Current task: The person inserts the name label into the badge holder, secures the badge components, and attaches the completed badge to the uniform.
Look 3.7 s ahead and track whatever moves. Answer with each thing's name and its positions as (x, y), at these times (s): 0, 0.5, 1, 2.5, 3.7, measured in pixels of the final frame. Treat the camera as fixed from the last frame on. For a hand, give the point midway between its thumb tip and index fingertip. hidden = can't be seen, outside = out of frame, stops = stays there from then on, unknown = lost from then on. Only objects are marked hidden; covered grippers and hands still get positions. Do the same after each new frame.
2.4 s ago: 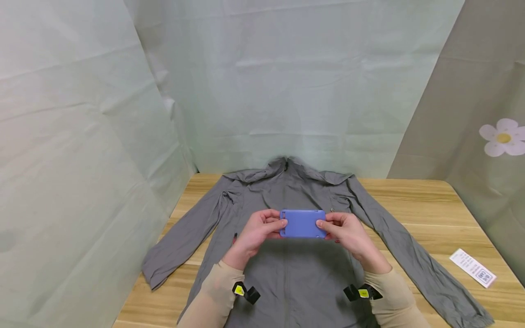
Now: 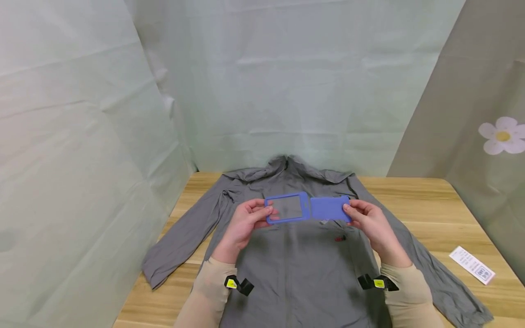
solid blue badge back cover: (331, 209) (331, 225) (332, 234) (332, 239) (333, 239)
right hand: (336, 207) (335, 220) (336, 230) (335, 237) (339, 234)

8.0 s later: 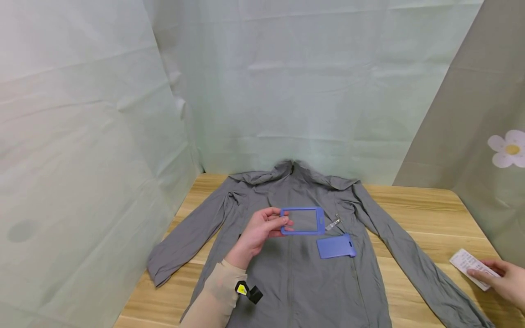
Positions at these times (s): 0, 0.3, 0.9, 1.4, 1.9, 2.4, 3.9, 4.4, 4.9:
white printed name label: hidden hidden (458, 246) (422, 231) (387, 221) (367, 214) (336, 218) stops

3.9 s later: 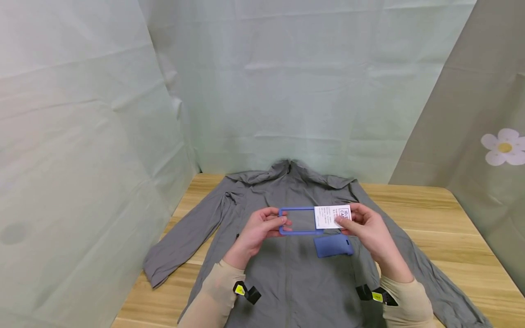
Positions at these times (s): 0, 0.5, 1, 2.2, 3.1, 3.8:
white printed name label: (333, 217) (331, 218) (330, 219) (327, 220) (322, 221) (319, 223)
right hand: (331, 216) (329, 216) (328, 216) (324, 216) (318, 218) (319, 219)

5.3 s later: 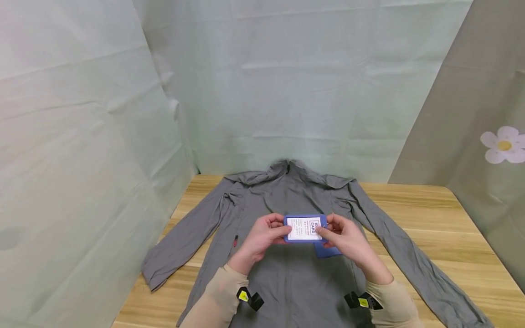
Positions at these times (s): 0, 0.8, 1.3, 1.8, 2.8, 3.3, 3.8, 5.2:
blue badge holder frame with clear window: (306, 229) (306, 228) (300, 223) stops
solid blue badge back cover: (332, 249) (332, 249) (332, 249) (333, 245) (334, 245) (336, 242) (340, 238) (344, 210)
white printed name label: (304, 229) (303, 228) (297, 223) stops
left hand: (282, 227) (283, 227) (277, 223) stops
right hand: (310, 229) (310, 228) (337, 225) (337, 240) (337, 241) (341, 237) (342, 232) (351, 207)

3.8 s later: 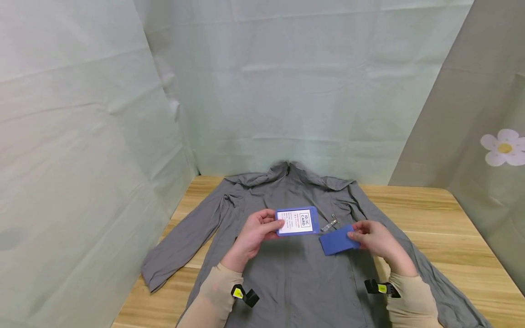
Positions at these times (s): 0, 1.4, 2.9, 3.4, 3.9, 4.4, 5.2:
solid blue badge back cover: (340, 240) (344, 212) (334, 221) stops
right hand: (342, 233) (351, 209) (341, 216) stops

